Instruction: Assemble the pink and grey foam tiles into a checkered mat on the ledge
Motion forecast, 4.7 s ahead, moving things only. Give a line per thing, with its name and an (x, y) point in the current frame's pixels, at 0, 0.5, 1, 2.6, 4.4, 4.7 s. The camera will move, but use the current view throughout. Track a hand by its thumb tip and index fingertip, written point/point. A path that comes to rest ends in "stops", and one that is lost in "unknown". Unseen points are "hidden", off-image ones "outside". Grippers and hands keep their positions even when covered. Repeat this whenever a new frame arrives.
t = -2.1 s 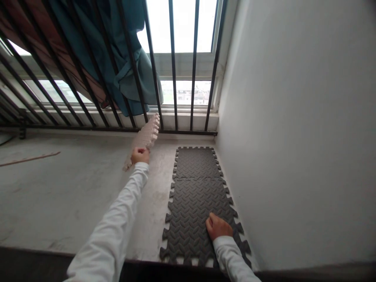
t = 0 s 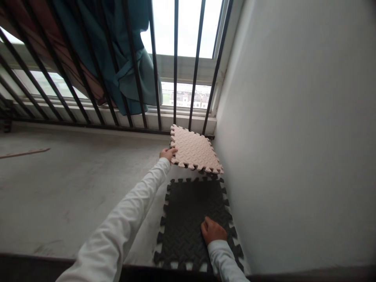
pink foam tile: (194, 150) (97, 138) outside stops
grey foam tile: (195, 219) (195, 219) (195, 219) (119, 214) (63, 199) (104, 206)
grey foam tile: (194, 167) (114, 162) (64, 242) hidden hidden hidden
left hand: (177, 149)/(172, 148) (49, 151)/(48, 151) (81, 259)/(83, 246) outside unknown
right hand: (205, 223)/(204, 226) (204, 220)/(203, 224) (205, 221)/(204, 226) (161, 223)/(161, 227) (79, 218)/(83, 214) (144, 214)/(148, 205)

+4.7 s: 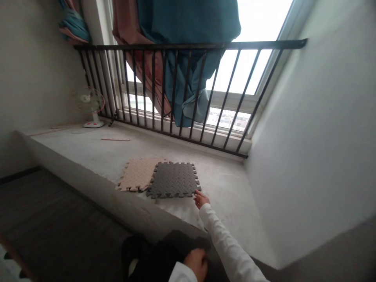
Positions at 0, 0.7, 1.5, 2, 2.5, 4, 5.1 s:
pink foam tile: (138, 174) (138, 174) (138, 174) (138, 174) (138, 174) (213, 198) (193, 193)
grey foam tile: (174, 179) (232, 221) (234, 218) (234, 217) (232, 215) stops
left hand: (205, 260)/(208, 259) (207, 249)/(206, 236) (211, 246)/(211, 235) (212, 247)/(213, 234) (180, 207)/(181, 199) (228, 226)/(230, 225) (198, 224)/(206, 216)
right hand: (194, 194)/(195, 190) (265, 270)/(266, 264) outside/(249, 255) (254, 277)/(251, 250) (244, 231)/(246, 215) (243, 235)/(239, 215) (242, 234)/(240, 215)

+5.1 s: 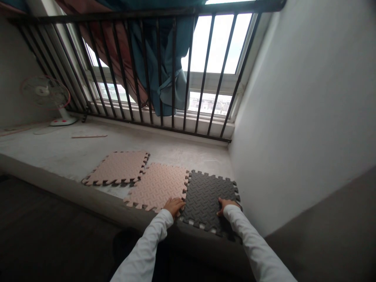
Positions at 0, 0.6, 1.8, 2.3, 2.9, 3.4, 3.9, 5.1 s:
left hand: (177, 213)/(185, 205) (178, 212)/(185, 207) (173, 217)/(184, 207) (173, 218)/(183, 208) (182, 210)/(184, 202) (184, 194)/(185, 194) unknown

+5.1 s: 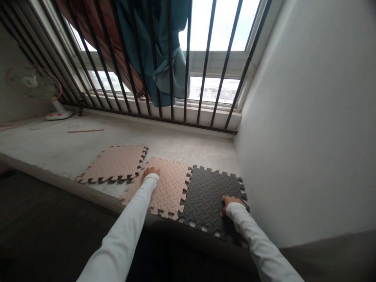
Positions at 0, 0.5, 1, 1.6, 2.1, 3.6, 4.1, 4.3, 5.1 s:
pink foam tile: (115, 163) (115, 163) (115, 163) (115, 163) (115, 163) (197, 172) (213, 170) (214, 165) (215, 157)
left hand: (159, 170)/(154, 170) (146, 171)/(141, 170) unknown

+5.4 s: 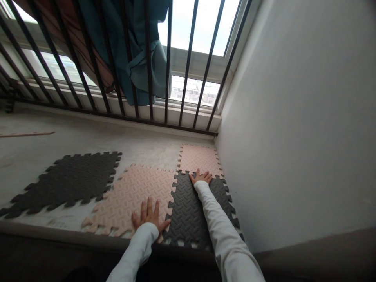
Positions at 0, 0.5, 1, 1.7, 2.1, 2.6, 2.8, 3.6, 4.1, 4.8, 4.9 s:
grey foam tile: (69, 181) (69, 181) (69, 181) (78, 173) (90, 163) (162, 150) (162, 150) (162, 152) (162, 151) (161, 154) (160, 154)
right hand: (190, 174)/(201, 170) (187, 176)/(194, 169) (176, 178)/(181, 170) (196, 170)/(201, 165) stops

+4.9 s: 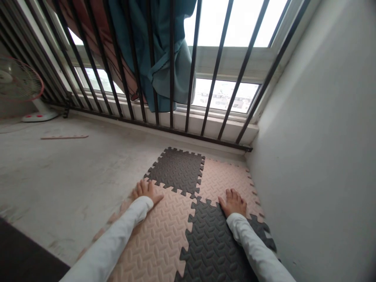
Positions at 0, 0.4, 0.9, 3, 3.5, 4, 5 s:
left hand: (164, 193)/(151, 180) (162, 201)/(151, 185) (161, 202)/(151, 185) (166, 245)/(174, 233) unknown
right hand: (221, 196)/(227, 189) (205, 182)/(212, 175) (190, 169)/(201, 163) (244, 264)/(242, 254) (245, 268)/(239, 253) (246, 263)/(243, 248) (246, 260)/(246, 245)

